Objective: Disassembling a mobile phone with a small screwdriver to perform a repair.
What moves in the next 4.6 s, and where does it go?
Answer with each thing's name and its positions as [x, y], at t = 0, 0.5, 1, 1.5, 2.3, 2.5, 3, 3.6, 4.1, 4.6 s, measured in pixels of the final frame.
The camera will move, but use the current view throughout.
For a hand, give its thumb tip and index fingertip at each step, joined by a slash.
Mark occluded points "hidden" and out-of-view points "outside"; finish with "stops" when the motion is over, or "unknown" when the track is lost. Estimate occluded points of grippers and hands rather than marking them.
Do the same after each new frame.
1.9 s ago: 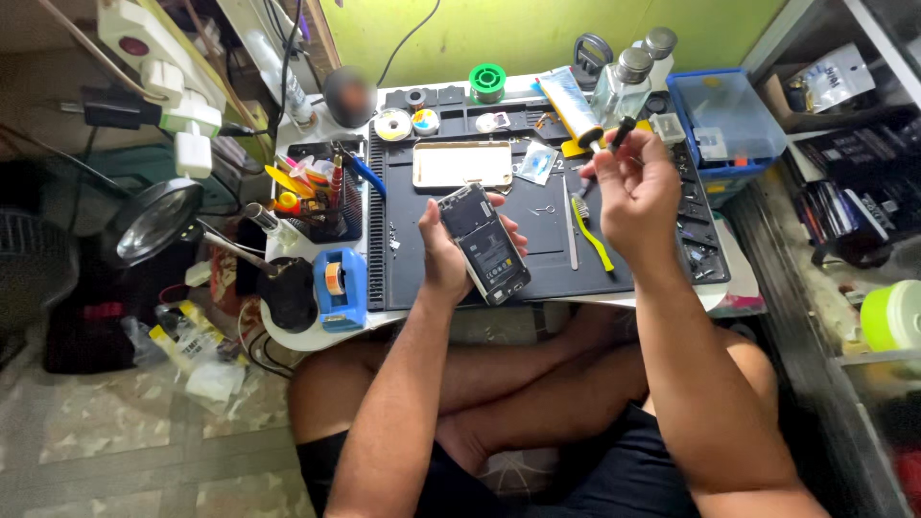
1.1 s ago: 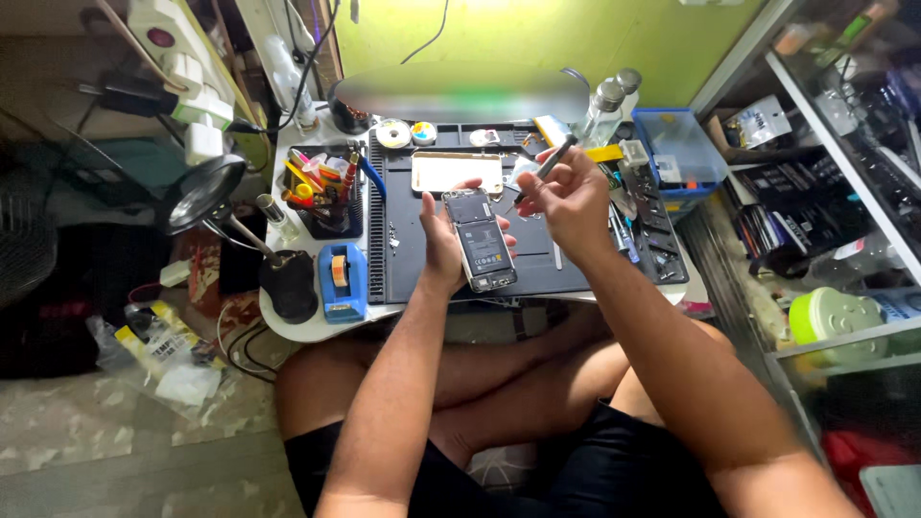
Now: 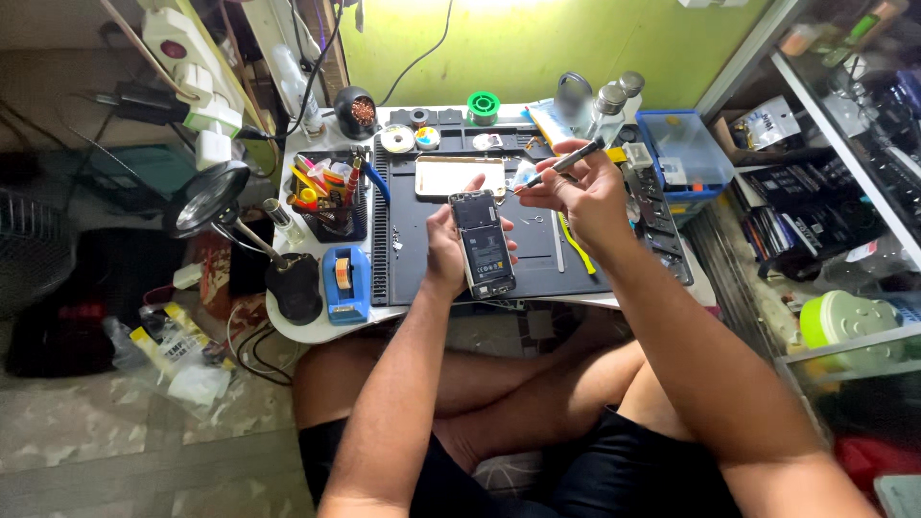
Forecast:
small black precision screwdriver: [557, 167] [544, 175] [519, 170] [506, 169] [500, 171] [498, 170] [492, 169] [492, 168] [503, 168] [504, 168]
left hand: [443, 201]/[479, 178] [449, 201]/[486, 183] [461, 208]/[506, 213] [456, 199]/[500, 219] [450, 207]/[498, 210] [441, 200]/[490, 196] stops
right hand: [546, 168]/[555, 148] [533, 180]/[545, 157] [498, 173]/[513, 164] [490, 171]/[503, 162] [477, 183]/[512, 132] [480, 160]/[507, 159] [480, 174]/[493, 151] [476, 166]/[489, 155] [490, 168]/[498, 152] [492, 164]/[502, 149]

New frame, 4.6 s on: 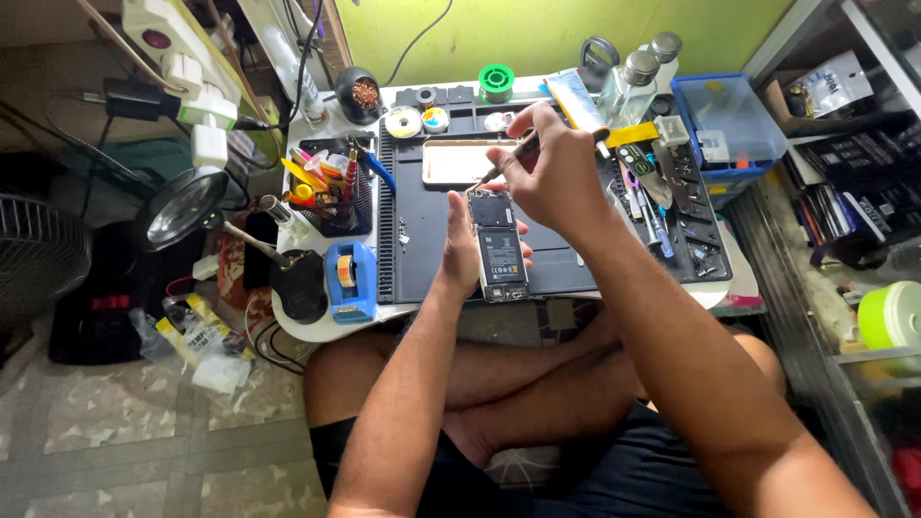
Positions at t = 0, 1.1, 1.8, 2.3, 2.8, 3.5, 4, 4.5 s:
small black precision screwdriver: [512, 157] [534, 148] [551, 177] [529, 169] [530, 172] [522, 191] stops
left hand: [447, 194]/[499, 186] [447, 194]/[496, 185] [433, 197]/[471, 179] [434, 197]/[473, 180] [440, 196]/[477, 173] [450, 198]/[476, 171] [451, 196]/[480, 170] [457, 198]/[485, 176]
right hand: [499, 154]/[509, 136] [517, 148]/[539, 134] [531, 179]/[524, 169] [506, 166]/[503, 170] [539, 178]/[496, 151] [507, 201]/[495, 196] [498, 197]/[487, 197] [502, 200]/[491, 169]

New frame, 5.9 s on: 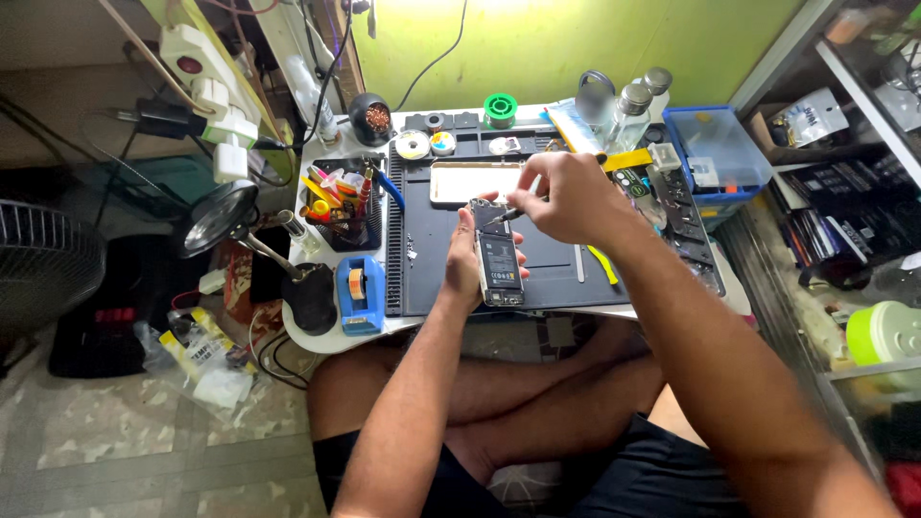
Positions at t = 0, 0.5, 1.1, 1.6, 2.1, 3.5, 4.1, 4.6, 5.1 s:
small black precision screwdriver: [528, 206] [540, 184] [534, 185] [537, 186] [528, 208] stops
right hand: [516, 197]/[518, 190] [539, 191]/[525, 184] [514, 183]/[512, 189] [536, 193]/[506, 174] [515, 216]/[501, 209] [516, 223]/[503, 185] [507, 208]/[513, 193] [518, 192]/[517, 196] [509, 208]/[509, 204]

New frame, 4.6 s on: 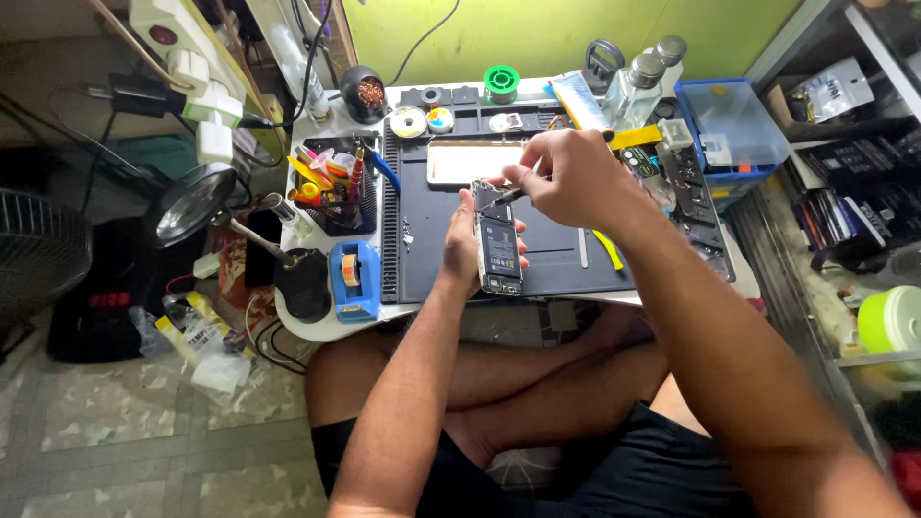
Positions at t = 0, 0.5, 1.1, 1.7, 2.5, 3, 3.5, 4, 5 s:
small black precision screwdriver: [524, 190] [525, 189] [547, 167] [540, 162] [547, 189] [544, 187] stops
right hand: [518, 173]/[518, 178] [509, 191]/[509, 187] [523, 165]/[522, 162] [533, 164]/[510, 142] [533, 194]/[520, 188] [523, 201]/[512, 191] [520, 200]/[514, 175] stops

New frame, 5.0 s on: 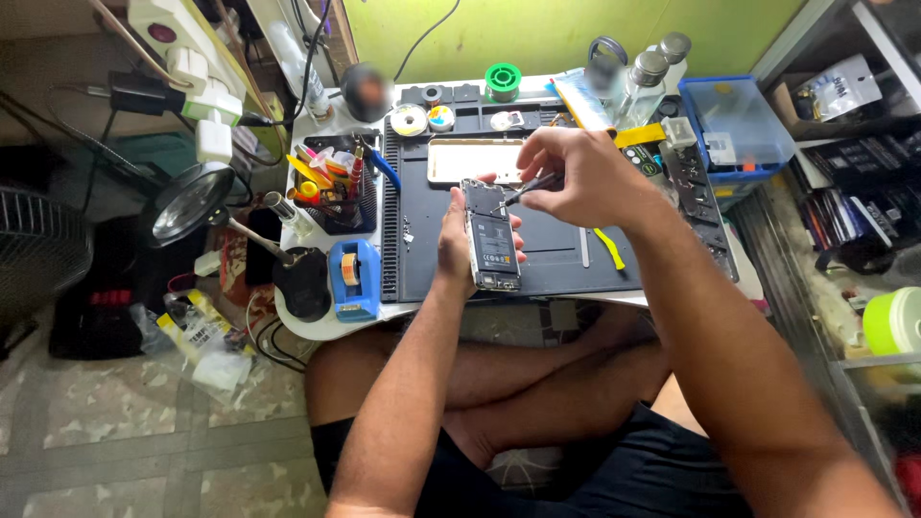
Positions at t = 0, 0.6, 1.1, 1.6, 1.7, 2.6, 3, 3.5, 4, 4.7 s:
small black precision screwdriver: [538, 184] [551, 178] [555, 166] [536, 162] [537, 159] [582, 200] [583, 208] stops
left hand: [453, 190]/[493, 177] [452, 190]/[490, 177] [448, 193]/[485, 178] [447, 195]/[485, 180] [447, 195]/[484, 178] [470, 195]/[516, 180] [479, 197]/[525, 183] [482, 198]/[527, 186] [497, 194]/[532, 197] [497, 195]/[533, 196]
right hand: [523, 198]/[518, 171] [534, 189]/[530, 168] [548, 170]/[529, 156] [513, 161]/[506, 161] [525, 163]/[506, 148] [561, 194]/[559, 183] [558, 202]/[558, 198] [573, 193]/[560, 200] [566, 214]/[565, 186] [571, 196]/[572, 195]

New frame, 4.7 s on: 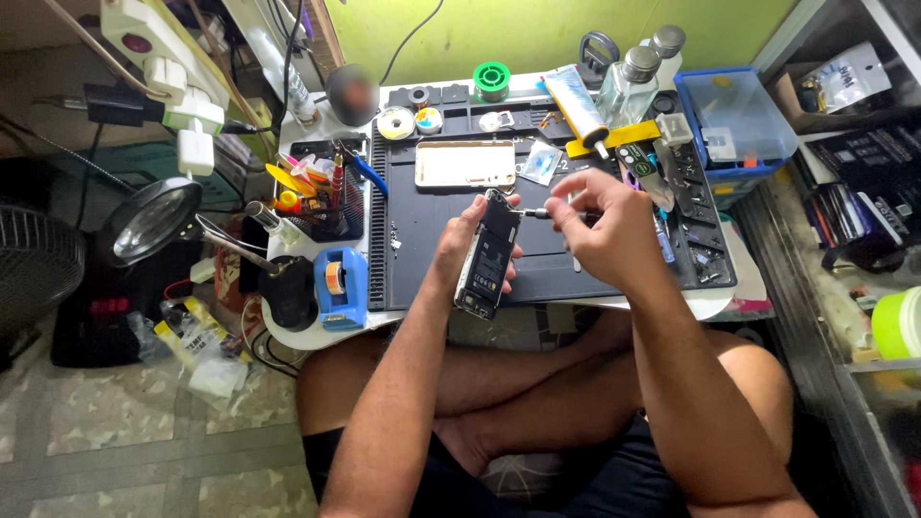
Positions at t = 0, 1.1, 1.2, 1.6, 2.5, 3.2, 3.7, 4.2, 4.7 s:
opened smartphone with exposed battery: [486, 255] [486, 254] [485, 254] [481, 247] [466, 238] [474, 254] stops
small black precision screwdriver: [561, 216] [559, 212] [558, 212] [560, 191] [521, 159] [555, 215] stops
left hand: [478, 199]/[517, 199] [473, 197]/[514, 198] [474, 197]/[513, 198] [449, 196]/[490, 192] [420, 204]/[458, 183] [451, 205]/[502, 192] [459, 205]/[509, 196] stops
right hand: [552, 200]/[553, 199] [545, 214]/[555, 195] [552, 202]/[556, 199] [556, 193]/[545, 177] [515, 169]/[491, 142] [542, 214]/[539, 205] [548, 219]/[542, 217] [549, 215]/[549, 199] [544, 219]/[551, 196]

